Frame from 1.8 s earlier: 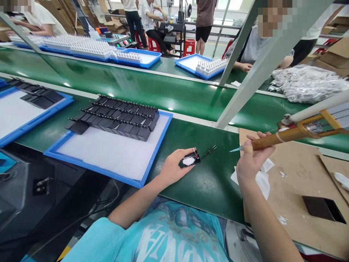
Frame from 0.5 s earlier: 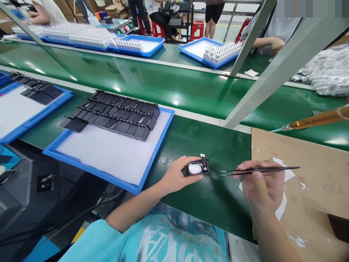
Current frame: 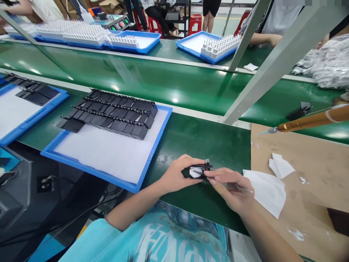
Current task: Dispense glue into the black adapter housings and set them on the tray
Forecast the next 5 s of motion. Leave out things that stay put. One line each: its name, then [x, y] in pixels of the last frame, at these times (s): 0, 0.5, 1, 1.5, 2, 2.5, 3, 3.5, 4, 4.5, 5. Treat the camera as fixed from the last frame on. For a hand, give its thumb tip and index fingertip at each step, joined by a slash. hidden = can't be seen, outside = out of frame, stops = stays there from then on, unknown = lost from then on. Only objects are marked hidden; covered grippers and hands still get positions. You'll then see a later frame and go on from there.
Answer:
black adapter housing: [197, 172] [197, 172] [197, 172] [198, 173] [198, 173] [196, 168] [190, 153] [192, 152] [188, 153] [186, 157] [184, 163]
black tweezers: [226, 182] [225, 182] [230, 181] [229, 183] [230, 183] [248, 175] [237, 166] [237, 167] [236, 167] [234, 167] [239, 162]
left hand: [202, 180]/[206, 163] [202, 181]/[206, 163] [202, 182]/[205, 163] [203, 184]/[206, 165] [204, 184]/[206, 165] [201, 174]/[203, 160] [198, 157]/[195, 143] [191, 155]/[199, 144] [194, 155]/[195, 149] [194, 158]/[196, 148] [182, 150]/[192, 140]
right hand: [213, 182]/[215, 181] [213, 182]/[216, 184] [216, 182]/[220, 183] [216, 183]/[219, 185] [217, 184]/[219, 186] [239, 173]/[244, 169] [230, 155]/[229, 145] [228, 156]/[225, 145] [225, 157]/[223, 146] [223, 158]/[221, 146] [224, 155]/[222, 144]

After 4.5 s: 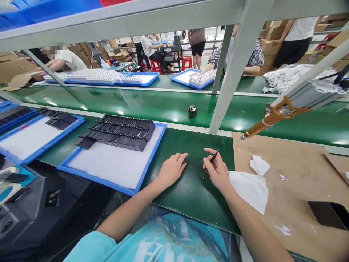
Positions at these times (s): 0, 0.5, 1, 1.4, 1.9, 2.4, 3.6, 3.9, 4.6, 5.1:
black adapter housing: [177, 161] [175, 165] [134, 153] [93, 142] [93, 145] stops
black adapter housing: [192, 112] [192, 112] [192, 112] [192, 112] [192, 112] [161, 106] [180, 162] [183, 166] [182, 165] [176, 160]
gold glue dispenser gun: [274, 116] [274, 116] [274, 116] [274, 116] [274, 116] [274, 116] [268, 118] [257, 132] [221, 123] [211, 129]
black tweezers: [210, 162] [216, 158] [213, 163] [210, 162] [207, 160] [204, 159] [208, 164] stops
left hand: [185, 163]/[187, 155] [171, 153]/[181, 147] [134, 156]/[128, 142] [95, 145]/[91, 135] [148, 113]/[142, 100] [165, 107]/[163, 105] [184, 171]/[183, 150] [184, 172]/[186, 155] [185, 168]/[186, 159] [181, 163]/[178, 154]
right hand: [205, 158]/[204, 150] [207, 156]/[206, 149] [203, 159]/[205, 151] [200, 160]/[203, 152] [203, 159]/[203, 151] [204, 160]/[200, 153] [245, 130]/[264, 117] [240, 136]/[252, 130] [203, 129]/[209, 126] [198, 139]/[197, 130]

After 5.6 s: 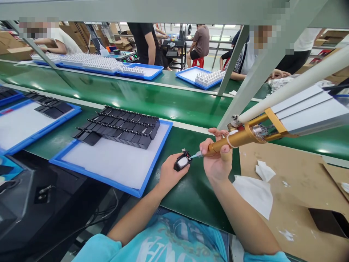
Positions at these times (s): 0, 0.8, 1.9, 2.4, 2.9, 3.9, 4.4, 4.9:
black adapter housing: [182, 162] [188, 164] [185, 158] [186, 160] [188, 162] [188, 160] [191, 162] [195, 163]
gold glue dispenser gun: [244, 135] [243, 142] [269, 149] [266, 149] [268, 147] [293, 126] stops
left hand: [187, 164]/[185, 154] [193, 169]/[190, 159] [188, 159]/[191, 150] [190, 161]/[193, 156] [189, 157]/[190, 153] [193, 162]/[193, 152] [193, 171]/[192, 146] [190, 123]/[193, 108]
right hand: [224, 145]/[219, 135] [222, 156]/[214, 147] [273, 168]/[259, 148] [271, 166]/[262, 150] [268, 163]/[264, 148] [248, 154]/[269, 147] [196, 166]/[192, 157] [195, 167]/[194, 161]

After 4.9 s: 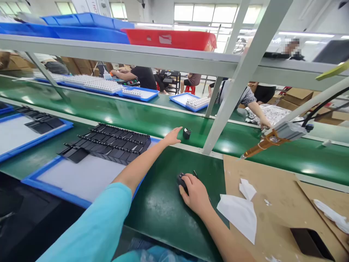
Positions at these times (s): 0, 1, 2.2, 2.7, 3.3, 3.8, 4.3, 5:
black adapter housing: [182, 181] [181, 180] [174, 186] [175, 191] [168, 197] [185, 189] [170, 183] [82, 158]
black adapter housing: [187, 134] [168, 161] [166, 163] [168, 162] [168, 162] [164, 164] stops
left hand: [179, 141]/[183, 128] [166, 165]/[166, 159] [166, 167]/[166, 160] [167, 167]/[166, 160] [167, 167]/[167, 160] [176, 187]/[178, 170] [170, 196]/[174, 179] [91, 160]/[88, 156]
right hand: [182, 185]/[181, 179] [179, 190]/[178, 181] [175, 194]/[175, 184] [180, 189]/[166, 192] [173, 194]/[161, 202] [181, 197]/[190, 191] [169, 196]/[175, 185] [161, 209]/[159, 198]

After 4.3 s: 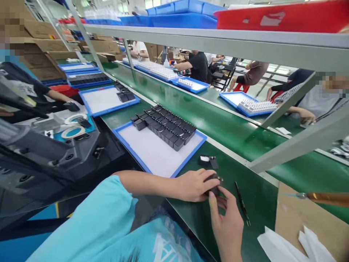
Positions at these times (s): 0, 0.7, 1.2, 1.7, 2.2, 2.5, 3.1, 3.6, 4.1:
black adapter housing: [213, 183] [145, 128] [143, 124] [144, 127] stops
black adapter housing: [207, 160] [207, 160] [207, 160] [207, 160] [216, 187] [217, 190] [217, 187] [220, 194] [214, 190]
gold glue dispenser gun: [339, 199] [339, 199] [339, 199] [339, 199] outside outside outside outside outside
left hand: [209, 195]/[220, 182] [149, 132]/[148, 128] [144, 129]/[141, 124] [198, 163]/[204, 147] [212, 194]/[228, 186] [220, 200]/[227, 182] [217, 184]/[220, 168] [224, 206]/[232, 194] [228, 182]/[227, 177]
right hand: [211, 195]/[217, 187] [199, 202]/[197, 190] [219, 205]/[219, 194] unknown

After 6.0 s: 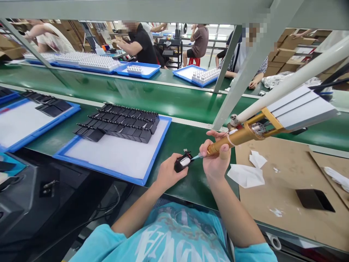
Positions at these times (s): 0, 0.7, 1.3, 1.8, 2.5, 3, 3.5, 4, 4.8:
black adapter housing: [183, 162] [187, 160] [186, 157] [187, 149] [188, 153] [191, 156] [193, 158] [194, 159] [196, 161]
gold glue dispenser gun: [243, 135] [238, 133] [239, 133] [275, 133] [277, 107] stops
black tweezers: [212, 157] [212, 157] [212, 157] [212, 157] [210, 152] [217, 167] [216, 168] [214, 171] [212, 170]
left hand: [185, 167]/[182, 159] [189, 166]/[186, 156] [188, 163]/[185, 154] [190, 153]/[185, 149] [190, 158]/[188, 149] [193, 161]/[191, 152] [194, 164]/[193, 153] [193, 165]/[192, 153] [197, 167]/[195, 155]
right hand: [224, 144]/[218, 137] [223, 145]/[215, 132] [227, 147]/[218, 134] [244, 142]/[256, 137] [215, 154]/[217, 151] [211, 167]/[213, 163] [207, 169]/[209, 164] [207, 171]/[206, 168] [206, 170]/[206, 166]

